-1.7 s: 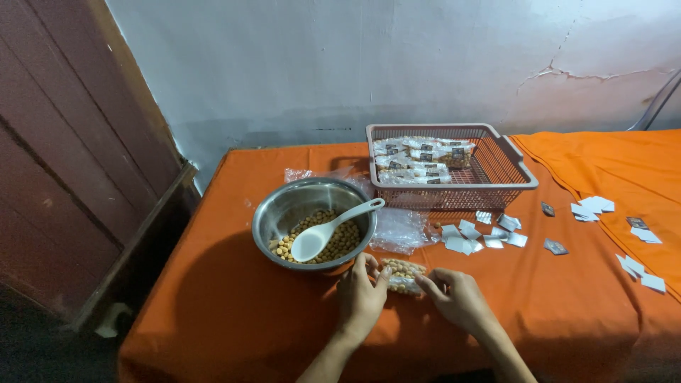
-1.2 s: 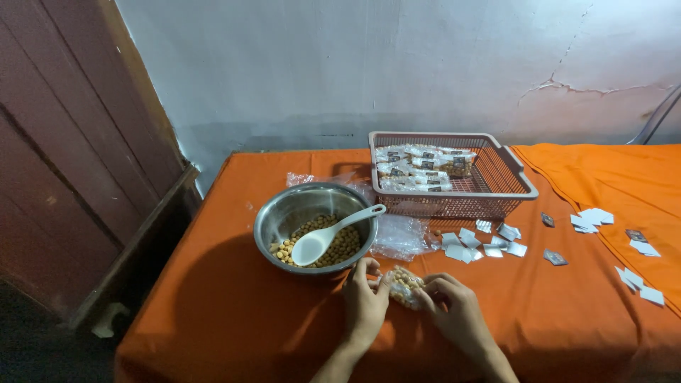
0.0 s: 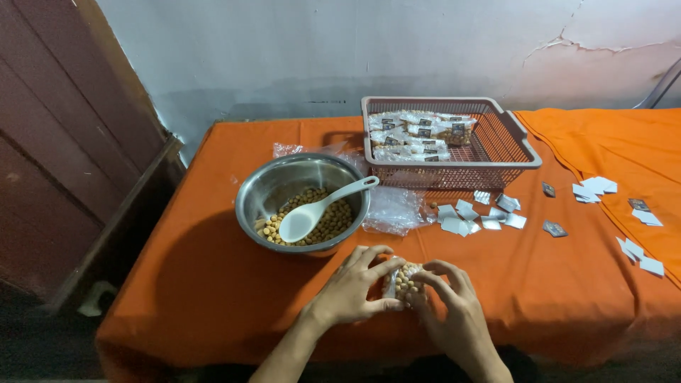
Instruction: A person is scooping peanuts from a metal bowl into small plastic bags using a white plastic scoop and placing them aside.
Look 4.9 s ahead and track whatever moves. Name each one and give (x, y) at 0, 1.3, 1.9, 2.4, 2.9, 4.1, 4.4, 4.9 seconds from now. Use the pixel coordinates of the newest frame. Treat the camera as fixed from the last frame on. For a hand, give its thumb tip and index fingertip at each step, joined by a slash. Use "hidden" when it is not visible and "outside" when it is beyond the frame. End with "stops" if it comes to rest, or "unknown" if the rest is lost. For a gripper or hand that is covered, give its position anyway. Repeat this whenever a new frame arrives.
small dark label: (482, 197) (482, 197) (478, 193) (478, 194) (475, 188) (399, 278) stops
right hand: (412, 294)/(414, 280) (481, 197)/(487, 193) (479, 199)/(486, 197) (479, 199)/(480, 192) (481, 193)/(485, 182) (406, 281)/(409, 257) (396, 274)/(406, 250) (395, 279)/(407, 258)

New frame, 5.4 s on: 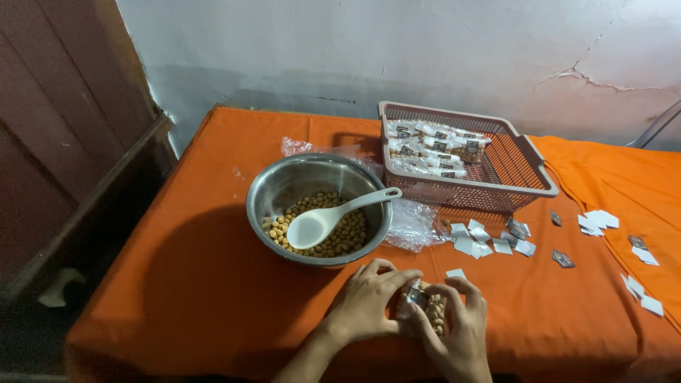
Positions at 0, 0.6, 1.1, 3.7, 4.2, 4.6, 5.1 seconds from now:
small plastic bag of peanuts: (424, 309) (426, 301) (429, 310) (468, 159) (468, 157) (473, 157) (473, 157)
small dark label: (417, 298) (419, 300) (421, 301) (467, 157) (469, 154) (475, 154) (475, 154)
left hand: (417, 328)/(421, 274) (409, 330)/(422, 263) (426, 351)/(420, 255) unknown
right hand: (413, 309)/(428, 291) (394, 353)/(402, 296) (450, 311)/(452, 273) (472, 155)/(476, 151) (473, 144)/(490, 132) (407, 238)/(406, 216) (426, 212)/(424, 206)

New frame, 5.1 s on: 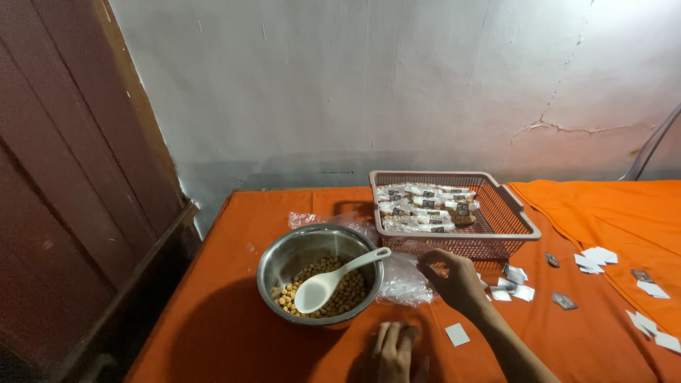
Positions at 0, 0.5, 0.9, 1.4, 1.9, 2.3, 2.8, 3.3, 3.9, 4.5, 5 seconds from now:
clear plastic bag: (410, 266) (438, 247) (461, 325) (431, 379) outside (412, 359) (400, 359) outside outside outside outside
left hand: (431, 349)/(419, 334) (436, 304)/(414, 276) (409, 338)/(414, 328) outside/(412, 348) outside outside outside outside outside outside outside
right hand: (420, 267)/(418, 262) (471, 249)/(468, 242) (468, 318)/(465, 302) (453, 359)/(445, 363) (493, 326)/(486, 313) outside outside outside outside outside outside

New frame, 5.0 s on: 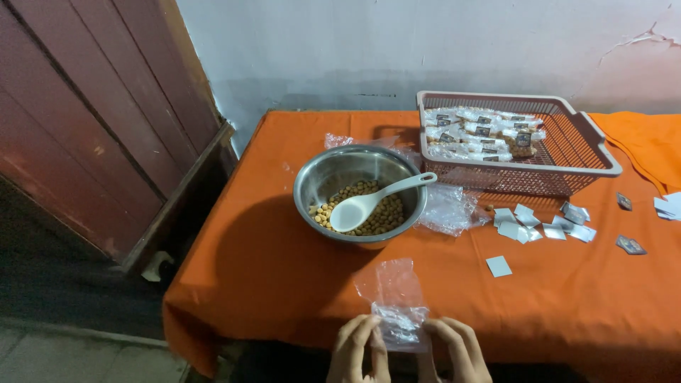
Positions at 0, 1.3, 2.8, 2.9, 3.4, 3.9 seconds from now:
clear plastic bag: (396, 306) (383, 316) (387, 326) (386, 344) (400, 367) (389, 358)
left hand: (375, 328)/(380, 317) (368, 335)/(366, 323) (407, 381)/(373, 339) (392, 376)/(382, 341) (416, 369)/(414, 340) (405, 359)/(401, 317)
right hand: (420, 330)/(424, 324) (398, 343)/(410, 331) (415, 328)/(418, 323) (415, 336)/(414, 324) (411, 351)/(408, 304) (400, 377)/(395, 362)

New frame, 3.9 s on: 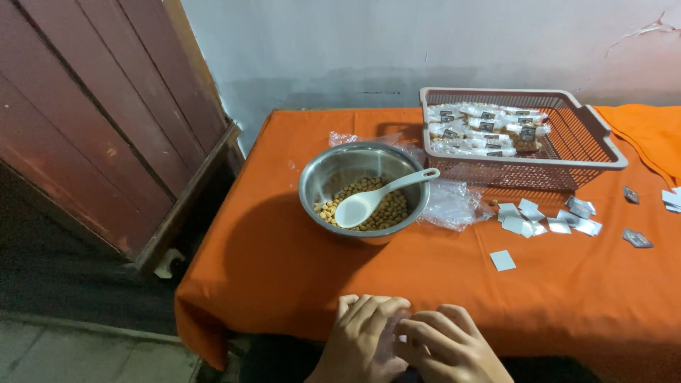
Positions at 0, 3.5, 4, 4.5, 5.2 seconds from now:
clear plastic bag: (392, 343) (331, 226) (344, 167) (349, 160) (330, 145)
white plastic scoop: (369, 201) (365, 160) (381, 131) (368, 114) (349, 179)
left hand: (408, 344)/(404, 304) (311, 225)/(337, 210) (354, 177)/(342, 148) (368, 158)/(351, 154) (348, 149)/(337, 133)
right hand: (402, 360)/(397, 345) (384, 155)/(394, 167) (407, 137)/(404, 134) (393, 130)/(390, 121) (363, 182)/(361, 188)

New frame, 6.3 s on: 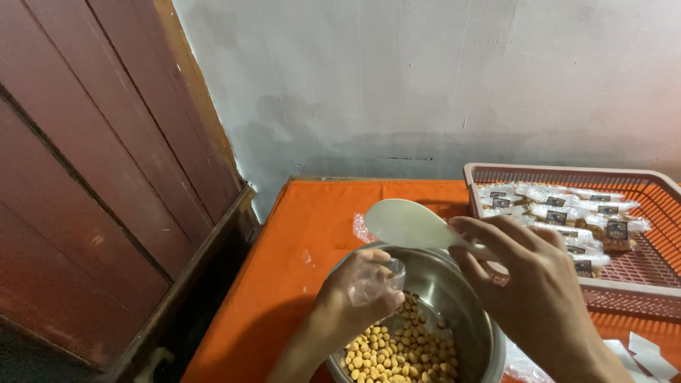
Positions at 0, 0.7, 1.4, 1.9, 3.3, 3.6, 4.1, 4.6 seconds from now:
clear plastic bag: (376, 283) (377, 287) (372, 285) (385, 300) (383, 303) (380, 301) (385, 303) (381, 307)
white plastic scoop: (417, 228) (419, 323) (418, 356) (447, 249) (431, 349) (443, 313) (448, 255) (426, 239)
left hand: (400, 296)/(392, 265) (394, 298)/(394, 260) (389, 289)/(388, 256) (401, 315)/(404, 289) (396, 312)/(401, 285) (397, 314)/(400, 286) stops
right hand: (454, 255)/(453, 226) (440, 298)/(430, 306) (445, 329)/(427, 325) (482, 258)/(476, 241) (456, 332)/(435, 326) (470, 294)/(458, 290) (481, 253)/(474, 245) (461, 245)/(462, 235)

